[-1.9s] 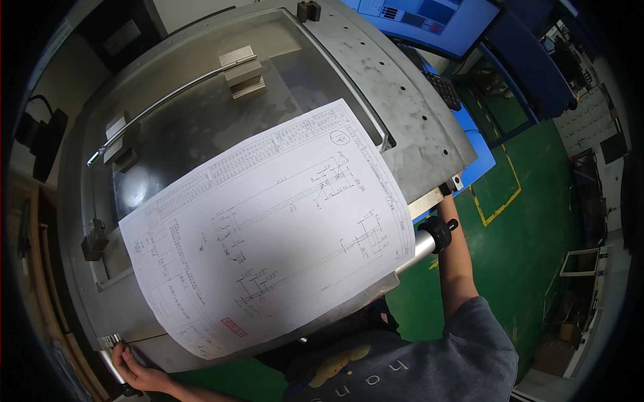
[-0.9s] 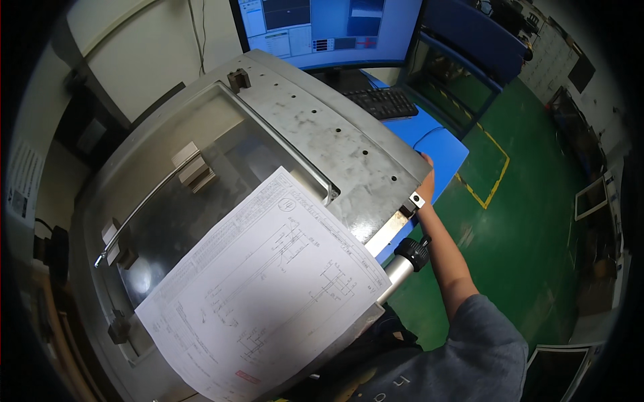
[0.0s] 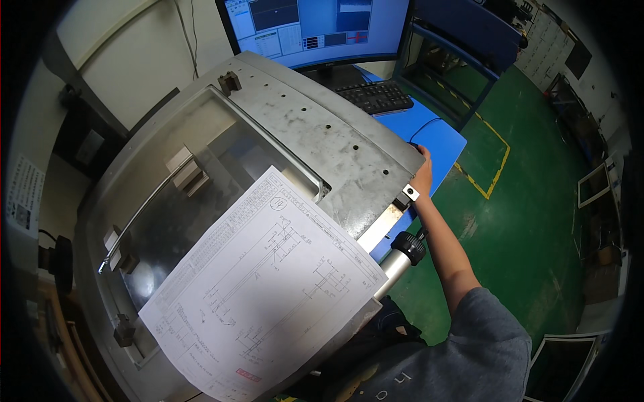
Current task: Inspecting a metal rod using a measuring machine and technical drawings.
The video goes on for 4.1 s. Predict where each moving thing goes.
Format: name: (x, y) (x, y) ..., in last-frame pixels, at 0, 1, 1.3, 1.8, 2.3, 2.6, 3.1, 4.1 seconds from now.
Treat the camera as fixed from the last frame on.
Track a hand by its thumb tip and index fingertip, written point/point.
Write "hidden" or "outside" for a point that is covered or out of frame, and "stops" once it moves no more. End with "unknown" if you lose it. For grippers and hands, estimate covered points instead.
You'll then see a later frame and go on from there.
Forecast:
black knurled crank knob: (409, 247) (410, 247) (410, 246) (412, 246) (413, 243) (413, 242) (414, 240) (416, 237)
right hand: (403, 162)/(413, 146) (438, 217)/(421, 224) (429, 240)/(427, 243) (421, 237)/(422, 245) (425, 228)/(425, 243) (413, 224)/(415, 240) (420, 226)/(421, 244) (428, 221)/(427, 234)

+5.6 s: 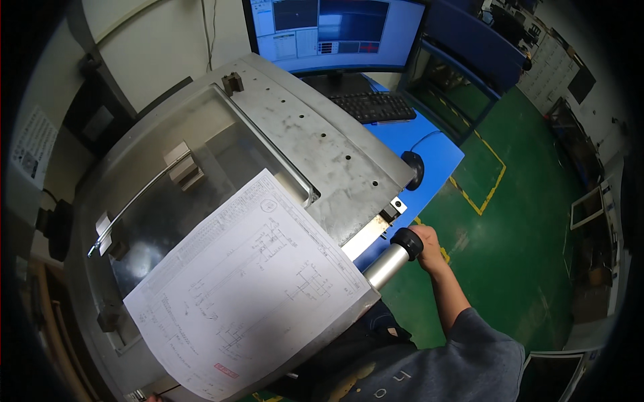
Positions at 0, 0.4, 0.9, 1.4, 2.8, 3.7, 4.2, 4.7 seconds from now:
right hand: (409, 228)/(400, 241) (410, 230)/(400, 240) (406, 217)/(401, 230) (425, 252)/(394, 233) (421, 254)/(394, 233) (422, 256)/(396, 235) (436, 205)/(407, 203) (436, 222)/(403, 222)

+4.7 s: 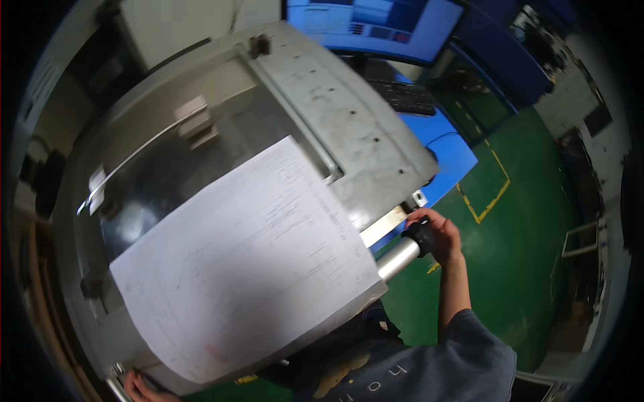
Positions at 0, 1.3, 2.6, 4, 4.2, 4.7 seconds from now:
right hand: (447, 222)/(413, 216) (431, 246)/(408, 223) (464, 318)/(467, 309) (417, 224)/(413, 201) (421, 217)/(419, 196) (422, 212)/(418, 196)

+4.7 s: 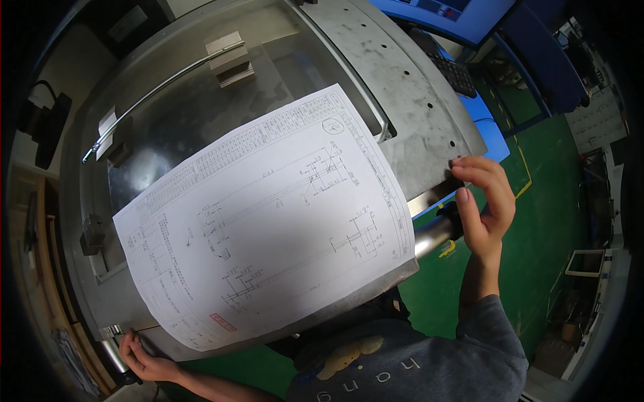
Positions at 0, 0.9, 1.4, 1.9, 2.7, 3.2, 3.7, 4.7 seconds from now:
right hand: (464, 192)/(463, 174) (460, 190)/(458, 179) (459, 186)/(458, 176) (458, 187)/(456, 176) (465, 181)/(461, 170) (468, 176)/(464, 165) unknown

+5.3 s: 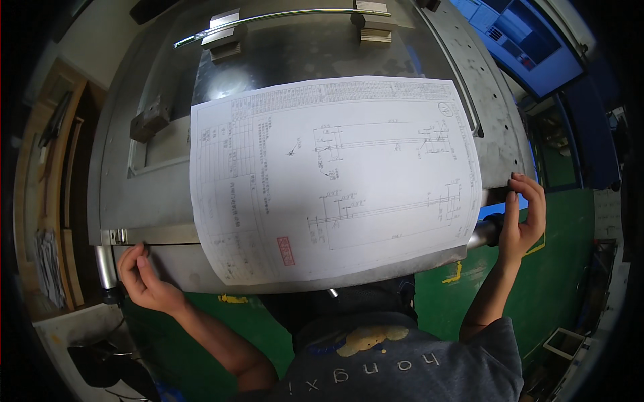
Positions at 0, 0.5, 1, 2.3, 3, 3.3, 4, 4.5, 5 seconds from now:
thin metal rod: (280, 13) (280, 13) (280, 13) (280, 13) (281, 24) (368, 2) (475, 187) (471, 185) (474, 176)
left hand: (137, 258)/(138, 247) (138, 260)/(139, 248) (137, 259)/(139, 247) (138, 259)/(139, 250) (150, 258)/(147, 251) (143, 246)/(143, 240) (110, 238)/(115, 237) (117, 247)/(116, 238) (111, 242)/(113, 240)

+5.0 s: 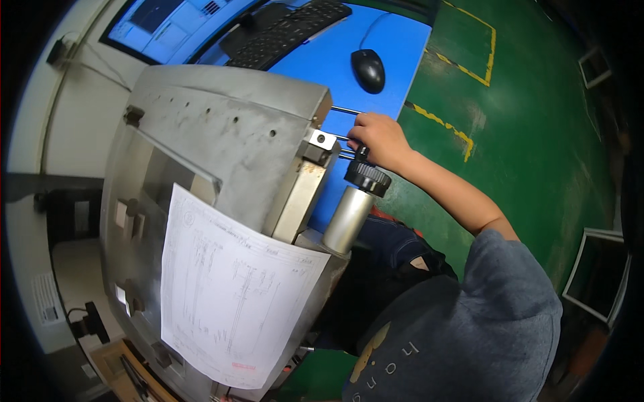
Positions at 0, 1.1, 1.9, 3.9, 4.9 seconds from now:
thin metal rod: (343, 138) (426, 2) (183, 313) (132, 244) (129, 243)
left hand: outside/(218, 400) (227, 398)/(225, 393) (321, 385)/(306, 370) (130, 301)/(129, 297) (126, 304)/(126, 299)
right hand: (359, 142)/(362, 139) (456, 78)/(448, 93) (295, 384)/(298, 377) (138, 174)/(133, 173) (134, 175)/(129, 176)

